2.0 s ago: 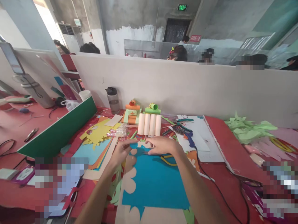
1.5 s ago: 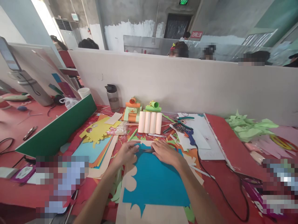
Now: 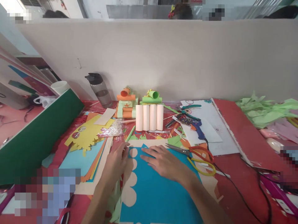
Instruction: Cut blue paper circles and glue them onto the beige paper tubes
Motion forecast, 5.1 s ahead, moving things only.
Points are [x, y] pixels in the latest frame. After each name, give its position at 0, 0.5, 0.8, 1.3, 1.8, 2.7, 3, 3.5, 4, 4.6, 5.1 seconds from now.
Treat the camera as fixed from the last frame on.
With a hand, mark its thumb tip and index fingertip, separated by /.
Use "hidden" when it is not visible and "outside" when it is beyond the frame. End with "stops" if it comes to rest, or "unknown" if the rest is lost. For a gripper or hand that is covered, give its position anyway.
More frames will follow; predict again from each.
light green pen: [130, 134] [130, 134] [130, 134] [128, 134] [160, 144] [159, 146] [157, 147] [156, 148] [158, 148] [156, 151] [148, 144]
left hand: [128, 149]/[130, 145] [128, 150]/[131, 150] [127, 144]/[127, 142] [121, 141]/[122, 141] [149, 150]/[152, 148] [128, 140]/[132, 136] [145, 168]/[149, 156] [148, 173]/[148, 156] [148, 173]/[148, 155] [143, 169]/[147, 158] [142, 169]/[147, 159]
right hand: [150, 162]/[141, 157] [151, 161]/[142, 157] [151, 161]/[141, 157] [152, 158]/[144, 155] [156, 143]/[149, 139] [154, 145]/[149, 141] [150, 147]/[148, 145] [147, 148]/[149, 150] [149, 147]/[150, 150] [151, 148]/[143, 144] [144, 145]/[142, 145]

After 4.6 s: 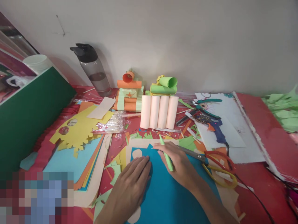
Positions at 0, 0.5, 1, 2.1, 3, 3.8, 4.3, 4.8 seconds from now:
large blue paper sheet: [173, 196] [173, 196] [173, 196] [180, 205] [181, 190] [174, 191] stops
light green pen: [167, 157] [156, 147] [174, 141] [198, 181] [193, 147] [164, 150] [161, 159] [163, 164]
small pointed blue paper scrap: [150, 147] [147, 147] [159, 130] stops
left hand: [149, 178]/[154, 163] [148, 177]/[153, 165] [147, 178]/[153, 165] [150, 180]/[153, 166] [148, 172]/[154, 158] [147, 159]/[153, 157] [144, 158]/[146, 156] [153, 170]/[151, 150]
right hand: [160, 153]/[150, 146] [150, 147]/[147, 147] [167, 137]/[161, 137] [190, 176]/[193, 185] [182, 147]/[179, 145] [157, 151]/[156, 149] [155, 155]/[156, 161] [156, 160]/[157, 165]

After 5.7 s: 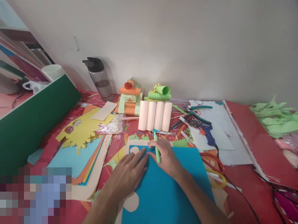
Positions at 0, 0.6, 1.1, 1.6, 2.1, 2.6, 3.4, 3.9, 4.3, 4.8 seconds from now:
light green pen: [157, 151] [165, 148] [161, 148] [162, 147] [162, 148] [162, 149] [158, 151] [158, 153] [158, 153] [158, 156]
left hand: [145, 167]/[149, 156] [145, 168]/[149, 157] [146, 166]/[150, 156] [146, 165]/[148, 158] [143, 163]/[147, 158] [135, 160]/[147, 154] stops
right hand: [150, 151]/[148, 148] [154, 145]/[152, 147] [152, 147]/[152, 150] [153, 148]/[154, 151] [153, 150]/[155, 154] [152, 152]/[154, 155] [150, 155]/[151, 159] [149, 156]/[149, 158] [148, 156]/[147, 158] [148, 158]/[145, 159]

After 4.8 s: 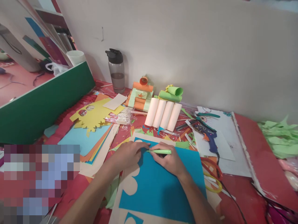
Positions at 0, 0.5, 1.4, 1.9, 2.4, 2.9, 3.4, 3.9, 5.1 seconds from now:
light green pen: [161, 151] [165, 150] [157, 141] [154, 141] [155, 141] [155, 139] [155, 139] [156, 139] [158, 137]
left hand: [139, 152]/[149, 147] [139, 152]/[150, 148] [153, 166]/[157, 159] [153, 166]/[156, 160] [153, 165]/[155, 159] [153, 164]/[154, 158] [152, 162]/[154, 156] [152, 162]/[154, 158] [152, 161]/[154, 160]
right hand: [152, 151]/[149, 152] [157, 146]/[152, 143] [150, 144]/[149, 146] [149, 145]/[148, 147] [149, 145]/[147, 147] [149, 142]/[146, 143] [149, 141]/[147, 144] [149, 140]/[148, 143] [151, 137]/[151, 141]

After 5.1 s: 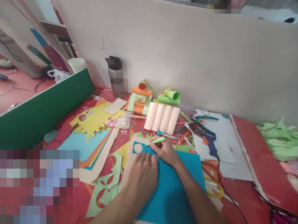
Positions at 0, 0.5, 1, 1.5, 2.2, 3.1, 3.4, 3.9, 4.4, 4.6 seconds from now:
light green pen: [157, 141] [159, 139] [159, 138] [166, 136] [166, 135] [166, 134] [163, 135] [159, 135] [156, 136] [154, 138]
small blue paper circle: [147, 150] [147, 150] [147, 150] [150, 150] hidden [134, 133] [128, 135] hidden hidden hidden
left hand: [152, 165]/[154, 165] [152, 166]/[154, 166] [152, 165]/[154, 166] [148, 155]/[148, 155] [144, 151]/[144, 149] [136, 134]/[134, 131] [128, 133]/[130, 132] [137, 134]/[139, 134] [141, 136]/[142, 136] [146, 139]/[149, 138]
right hand: [150, 142]/[150, 145] [153, 140]/[153, 144] [153, 140]/[154, 144] [158, 135]/[159, 139] [160, 134]/[159, 138] [161, 134]/[160, 137] [158, 136]/[159, 136] [160, 134]/[157, 136] [158, 137]/[155, 135] [156, 139]/[152, 137]

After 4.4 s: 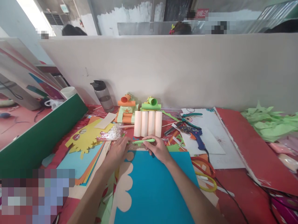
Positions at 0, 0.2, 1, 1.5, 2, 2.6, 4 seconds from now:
large blue paper sheet: [157, 189] [157, 189] [157, 189] [160, 192] [163, 193] [164, 197] [146, 155]
light green pen: [145, 141] [143, 143] [139, 141] [127, 145] hidden hidden hidden
scissors with yellow and orange handles: [203, 174] [203, 174] [203, 174] [203, 174] [203, 174] [208, 177] [197, 142]
left hand: [130, 144]/[132, 144] [134, 146]/[138, 144] [132, 144]/[133, 144] [141, 158]/[144, 151] [141, 158]/[141, 153] [141, 159]/[141, 157] [123, 141]/[122, 136]
right hand: [144, 141]/[142, 141] [142, 144]/[140, 143] [141, 146]/[140, 142] [168, 150]/[165, 148] [200, 172]/[191, 158] [195, 175]/[188, 158] [187, 141]/[187, 130]

